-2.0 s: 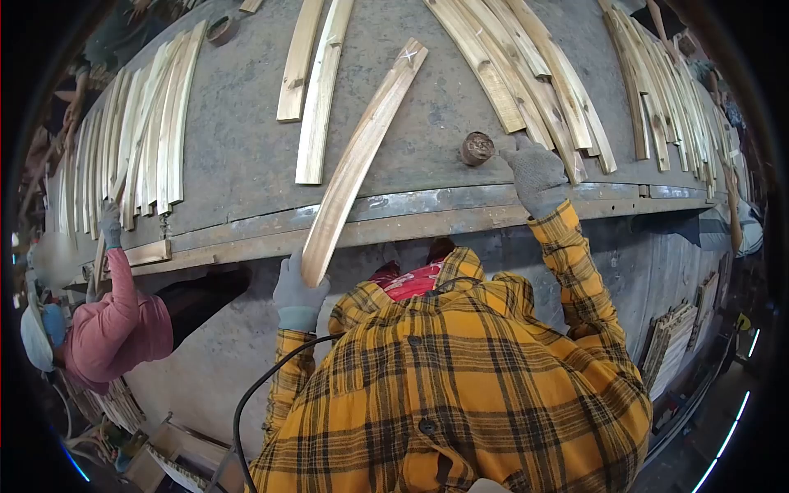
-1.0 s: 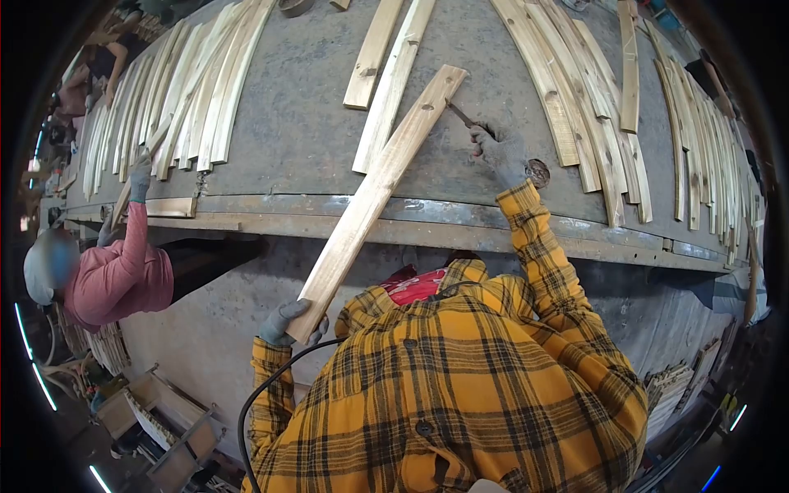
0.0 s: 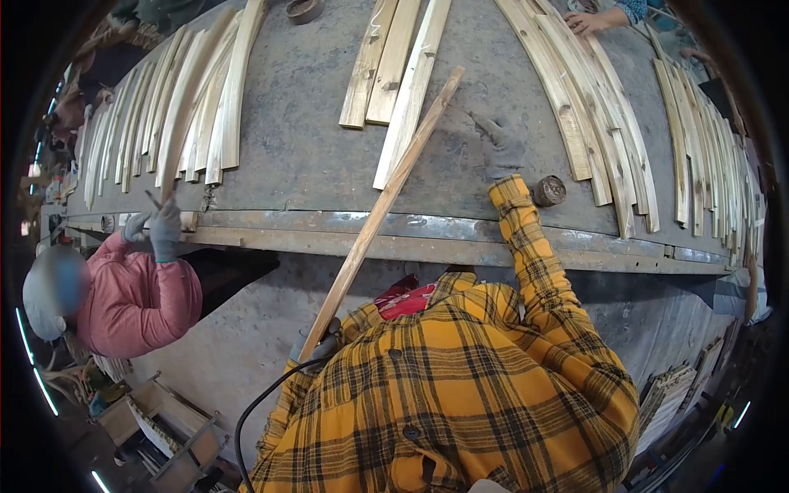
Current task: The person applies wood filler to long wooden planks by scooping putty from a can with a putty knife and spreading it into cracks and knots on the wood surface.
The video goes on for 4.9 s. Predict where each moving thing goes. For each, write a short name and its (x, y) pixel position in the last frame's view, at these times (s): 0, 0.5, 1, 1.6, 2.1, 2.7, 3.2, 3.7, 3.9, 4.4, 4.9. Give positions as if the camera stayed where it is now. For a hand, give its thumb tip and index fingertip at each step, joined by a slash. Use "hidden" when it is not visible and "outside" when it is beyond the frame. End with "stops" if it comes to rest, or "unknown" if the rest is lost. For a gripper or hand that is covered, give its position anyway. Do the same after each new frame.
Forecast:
putty knife: (475, 120) (466, 107) (454, 158) (416, 159) (437, 163) (436, 184) (423, 161) (422, 200) (511, 206) (712, 222) (645, 195)
long wooden plank: (381, 207) (366, 212) (394, 194) (378, 189) (377, 188) (374, 185) (366, 182) (406, 122) (532, 124) (706, 198) (704, 166)
knotted wooden plank: hidden hidden hidden hidden (508, 61) (508, 61) (508, 61) (508, 61) (508, 61) (508, 61) (512, 27)
left hand: (311, 273)/(345, 289) (228, 172)/(280, 216) (331, 277)/(353, 280) (311, 267)/(341, 274) (306, 262)/(331, 274) (308, 273)/(323, 270) (299, 271)/(314, 264) (315, 282)/(328, 259) (456, 265)/(457, 238) (588, 165)/(585, 152) (551, 117)/(551, 106)
right hand: (478, 127)/(470, 114) (474, 116)/(466, 104) (463, 178)/(462, 166) (444, 188)/(429, 163) (449, 184)/(436, 158) (441, 195)/(430, 173) (439, 185)/(426, 166) (433, 195)/(416, 186) (481, 215)/(514, 181) (703, 223)/(698, 226) (642, 194)/(648, 185)

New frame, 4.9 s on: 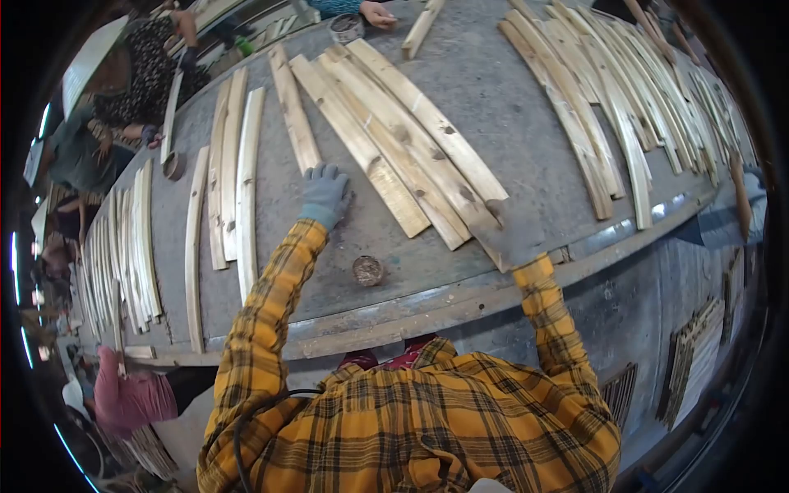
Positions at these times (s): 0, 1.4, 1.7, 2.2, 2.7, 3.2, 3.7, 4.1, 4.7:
putty knife: (499, 216) (460, 143) (459, 145) (364, 131) (229, 233) (244, 267) (260, 287) (547, 170) (347, 251)
knotted wooden plank: (293, 108) (202, 205) (202, 205) (202, 205) hidden hidden hidden hidden hidden
bundle of wooden planks: (397, 138) (390, 134) (391, 134) (332, 154) (217, 213) (211, 219) stops
pale wooden plank: (429, 113) (407, 117) (408, 127) (305, 167) (177, 256) (136, 331) (136, 347) (440, 179) (217, 310)
left hand: (345, 191)/(341, 178) (399, 184)/(398, 196) (400, 184)/(401, 188) (319, 187)/(326, 191) (202, 261)/(197, 248) (222, 355)/(226, 325) (231, 375)/(249, 352) (236, 292)/(206, 277) (203, 293)/(176, 284)
right hand: (490, 219)/(504, 198) (453, 169)/(471, 154) (442, 167)/(452, 167) (339, 168)/(359, 166) (219, 262)/(235, 235) (227, 286)/(243, 264) (241, 304)/(255, 284) (503, 191)/(513, 179) (352, 265)/(351, 261)

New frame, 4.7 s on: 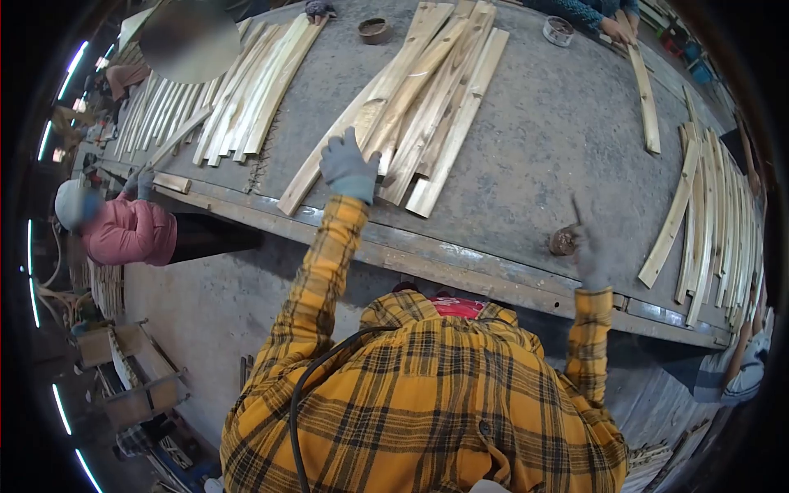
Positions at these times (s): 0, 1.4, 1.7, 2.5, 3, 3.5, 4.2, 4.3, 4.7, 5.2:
putty knife: (578, 216) (574, 251) (574, 256) (494, 211) (497, 206) (496, 222) (531, 245) (524, 245) (475, 187) (704, 232)
knotted wooden plank: hidden (509, 184) (507, 183) (501, 194) (508, 190) (514, 191) (559, 209) (555, 211) (528, 141) (687, 190)
left hand: (380, 159)/(352, 129) (402, 238)/(426, 207) (402, 237)/(424, 204) (420, 245)/(433, 217) (416, 241)/(433, 204) (433, 237)/(445, 205) (466, 263)/(476, 212) (458, 263)/(472, 210) (407, 223)/(409, 154) (430, 198)/(435, 150)
right hand: (578, 228)/(572, 224) (587, 263)/(587, 260) (592, 266)/(588, 261) (508, 249)/(508, 222) (498, 243)/(506, 221) (503, 242)/(509, 221) (507, 240)/(521, 239) (497, 239)/(510, 236) (446, 192)/(455, 177) (688, 244)/(685, 233)

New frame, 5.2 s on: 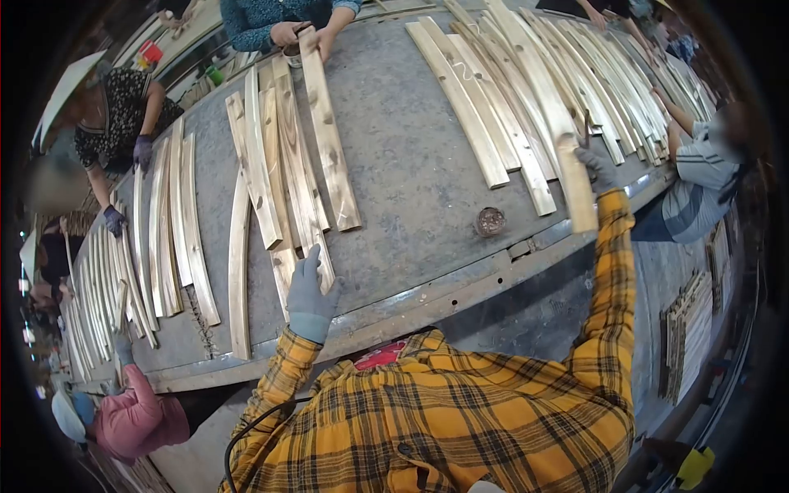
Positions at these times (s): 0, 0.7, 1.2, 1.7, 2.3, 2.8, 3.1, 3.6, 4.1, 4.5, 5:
putty knife: (584, 129) (484, 203) (461, 213) (368, 245) (246, 270) (454, 219) (424, 233) (319, 312) (293, 316) (292, 317) (299, 324)
knotted wooden plank: (549, 105) (488, 105) (488, 105) (488, 105) (488, 105) hidden hidden hidden hidden hidden hidden
pale plank with dark patch: (259, 160) (259, 160) (220, 213) (220, 268) (255, 254) (439, 174) (417, 200) (341, 245) (331, 256) (336, 262) (339, 262)
left hand: (339, 282)/(317, 245) (341, 226)/(308, 200) (229, 271)/(234, 259) (221, 340)/(238, 336) (259, 343)/(268, 342) (244, 346)/(217, 332) (297, 325)/(305, 299) (288, 344)/(301, 318) (271, 350)/(288, 327) stops
right hand: (575, 152)/(568, 144) (475, 215)/(492, 180) (459, 236)/(471, 207) (353, 257)/(357, 227) (236, 298)/(245, 290) (422, 247)/(431, 230) (385, 246)/(396, 241) (327, 323)/(319, 303) (324, 336)/(304, 306) (330, 341)/(303, 320) (336, 348)/(312, 329)

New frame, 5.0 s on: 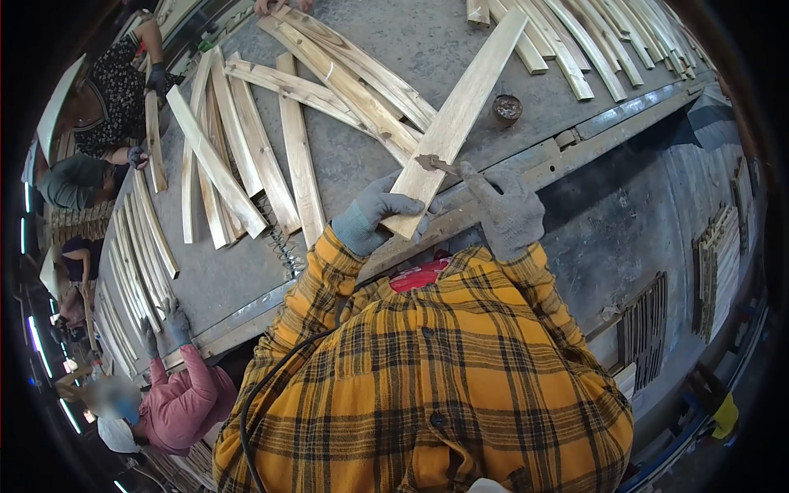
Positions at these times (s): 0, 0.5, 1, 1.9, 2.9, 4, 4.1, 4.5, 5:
putty knife: (446, 168) (450, 172) (468, 168) (588, 100) (432, 138) (387, 155) (390, 155) (373, 165) (355, 174)
pale plank with dark patch: (456, 121) (459, 118) (460, 117) (564, 70) outside stops
chalk-marked wooden plank: (349, 92) (349, 92) (349, 92) (349, 92) (359, 147) (330, 178) (317, 183) (302, 191) (315, 184)
left hand: (418, 202)/(426, 183) (425, 196)/(431, 177) (423, 195)/(434, 177) (511, 187)/(483, 138) (364, 229)/(400, 215) (334, 267)/(352, 259) (321, 273)/(339, 262) (294, 292)/(338, 270) (309, 297)/(347, 275)
right hand: (487, 192)/(468, 166) (483, 191)/(468, 165) (473, 188)/(464, 157) (563, 110)/(560, 108) (435, 150)/(427, 150) (394, 168)/(386, 162) (401, 163)/(395, 159) (383, 171)/(381, 168) (348, 184)/(349, 183)

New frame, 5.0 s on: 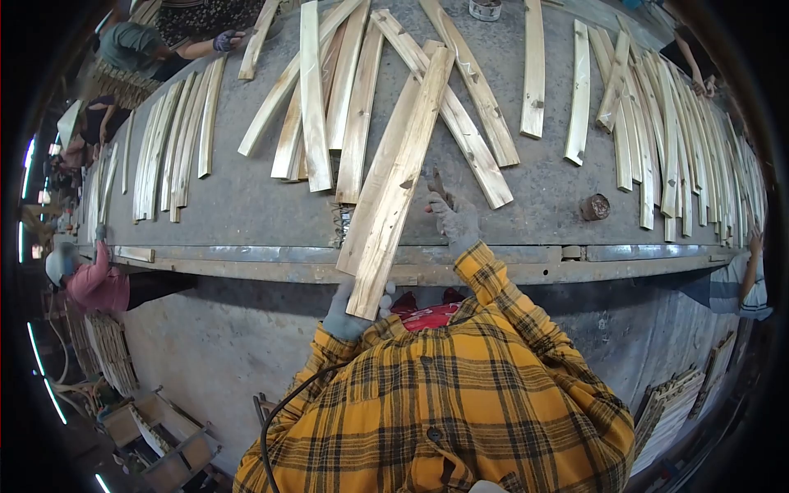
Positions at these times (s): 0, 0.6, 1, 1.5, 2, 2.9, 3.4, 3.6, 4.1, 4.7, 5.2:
putty knife: (440, 187) (434, 211) (586, 228) (544, 215) (492, 179) (499, 201) (502, 205) (508, 203) (519, 245) (678, 136) (394, 150)
chalk-marked wooden plank: (404, 175) (423, 174) (572, 163) (475, 191) (451, 236) (456, 220) (454, 220) (453, 220) (548, 148) (665, 133) (656, 121)
long wooden plank: (385, 158) (385, 158) (385, 158) (385, 158) (385, 158) (385, 158) (385, 158) (385, 158) (385, 158) (398, 131) (356, 209)
left hand: (340, 270)/(385, 269) (409, 267)/(430, 283) (407, 224)/(405, 217) (469, 218)/(461, 175) (440, 269)/(426, 228) (426, 267)/(415, 212) (419, 264)/(413, 210) (417, 264)/(412, 209) (567, 184)/(533, 144) (385, 217)/(363, 177) (354, 260)/(336, 213)
right hand: (431, 192)/(429, 191) (423, 225)/(412, 227) (567, 243)/(567, 215) (544, 225)/(542, 208) (508, 204)/(504, 183) (500, 215)/(499, 194) (510, 222)/(503, 198) (508, 216)/(504, 192) (488, 251)/(519, 227) (669, 171)/(670, 157) (423, 176)/(405, 149)

